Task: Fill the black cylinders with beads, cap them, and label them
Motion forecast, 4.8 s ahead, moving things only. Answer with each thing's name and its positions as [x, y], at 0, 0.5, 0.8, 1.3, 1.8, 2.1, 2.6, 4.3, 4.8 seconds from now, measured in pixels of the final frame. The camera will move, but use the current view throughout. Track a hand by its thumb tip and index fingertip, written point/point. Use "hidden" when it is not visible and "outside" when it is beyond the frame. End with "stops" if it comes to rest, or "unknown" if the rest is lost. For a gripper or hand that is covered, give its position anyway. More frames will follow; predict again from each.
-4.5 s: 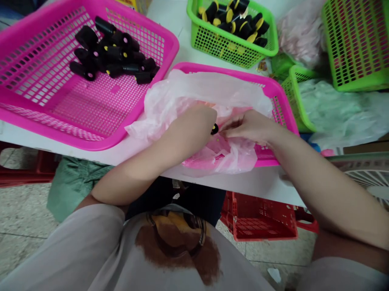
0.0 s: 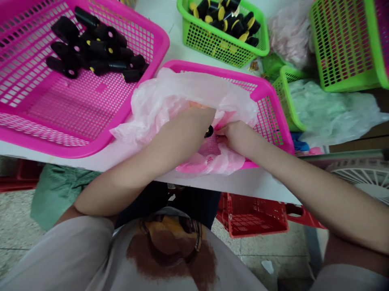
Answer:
black cylinder with yellow bead: [208, 131] [208, 131] [209, 131] [209, 131] [209, 135] [211, 133] [210, 133] [137, 168] [140, 166]
translucent plastic bag: [188, 112] [188, 112] [188, 112] [188, 112] [188, 112] [188, 112] [188, 112] [207, 121] [216, 124]
left hand: [199, 133]/[204, 130] [198, 132]/[203, 131] [200, 132]/[204, 130] [201, 133]/[205, 130] [205, 135]/[208, 131] [204, 131]/[208, 131] [202, 132]/[208, 130] [141, 174]/[142, 164] [144, 172]/[145, 161]

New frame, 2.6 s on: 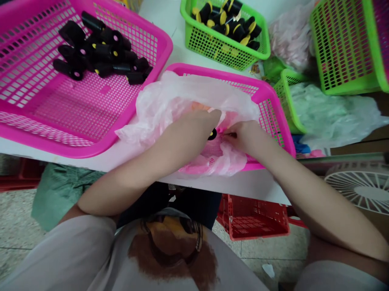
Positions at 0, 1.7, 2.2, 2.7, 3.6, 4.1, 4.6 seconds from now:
black cylinder with yellow bead: [212, 134] [139, 168] [143, 166] [141, 167] [140, 170] [133, 174] [136, 173]
translucent plastic bag: [192, 115] [208, 122] [217, 125] [224, 127] [185, 126] [167, 105] [191, 117]
left hand: [204, 134]/[210, 132] [143, 175]/[144, 165] [146, 172]/[147, 162] [145, 172]/[145, 162] [144, 175]/[144, 165] [138, 179]/[139, 168] [141, 179]/[142, 169]
right hand: [225, 135]/[220, 141] [275, 112]/[277, 90] [290, 133]/[291, 116] [306, 128]/[305, 105] [179, 177]/[160, 177] [217, 147]/[192, 141] unknown

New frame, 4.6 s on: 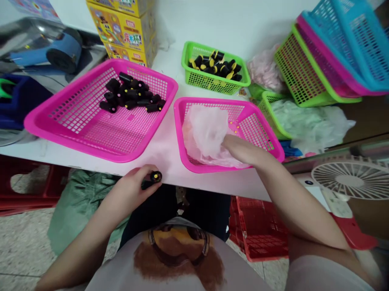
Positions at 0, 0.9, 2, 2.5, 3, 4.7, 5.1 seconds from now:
black cylinder with yellow bead: [154, 178] [156, 175] [155, 175] [156, 175] [163, 160] hidden hidden
translucent plastic bag: [193, 129] [214, 136] [248, 99] [241, 93] [233, 97] stops
black cylinder with pink bead: [247, 145] [247, 145] [247, 145] [247, 145] [249, 146] [248, 149] [236, 134]
left hand: [158, 182]/[158, 175] [161, 180]/[158, 173] [161, 180]/[158, 173] [161, 179]/[159, 173] [166, 166]/[161, 152] [220, 152]/[224, 145] [217, 140]/[221, 129]

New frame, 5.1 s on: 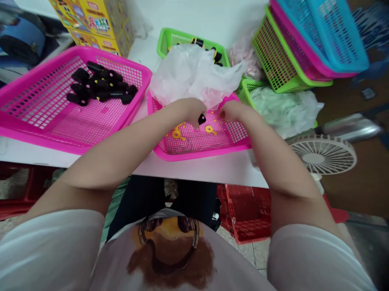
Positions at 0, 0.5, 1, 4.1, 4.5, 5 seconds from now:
black cylinder with pink bead: [202, 119] [203, 123] [203, 126] [204, 129] stops
left hand: [195, 129]/[201, 119] [197, 132]/[202, 125] [196, 135]/[202, 129] [202, 142]/[207, 131] stops
right hand: [221, 121]/[217, 120] [212, 120]/[213, 120] [215, 123]/[215, 120] unknown

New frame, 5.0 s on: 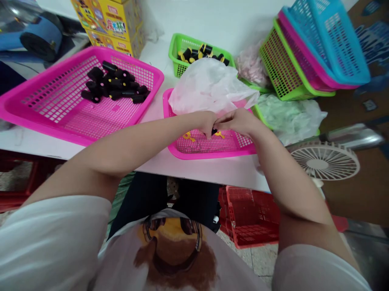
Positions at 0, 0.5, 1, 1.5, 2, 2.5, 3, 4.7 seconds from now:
black cylinder with pink bead: [213, 131] [213, 129] [212, 129] [214, 129] [205, 118] [195, 157] [178, 181] hidden
yellow ring cap with tab: [219, 134] [219, 134] [219, 134] [219, 134] [217, 132] [220, 151] [182, 184] hidden
left hand: [208, 141]/[214, 134] [207, 141]/[213, 132] [208, 143]/[214, 132] [209, 138]/[211, 129] [201, 131]/[206, 120] [203, 168]/[201, 153] [190, 194]/[188, 178] [189, 213]/[195, 197]
right hand: [214, 128]/[214, 126] [221, 123]/[221, 123] [232, 137]/[230, 135] [209, 129]/[213, 126] [215, 136]/[218, 135] [225, 154]/[214, 137] [197, 184]/[182, 170] unknown

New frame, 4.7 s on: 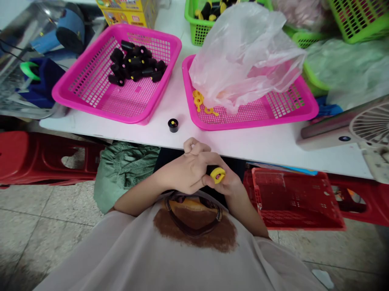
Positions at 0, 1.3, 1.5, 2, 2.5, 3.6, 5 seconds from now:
black cylinder with yellow bead: [173, 124] [174, 126] [175, 127] [170, 128] [180, 140] [194, 149] [198, 158]
yellow ring cap with tab: hidden [207, 108] [213, 109] [219, 104] [193, 142] [199, 148] [206, 162]
left hand: [217, 181]/[221, 169] [183, 131]/[175, 120] [184, 132]/[172, 119] [183, 137]/[169, 128] [193, 154]/[199, 135] [199, 153]/[195, 143] [201, 171]/[213, 151]

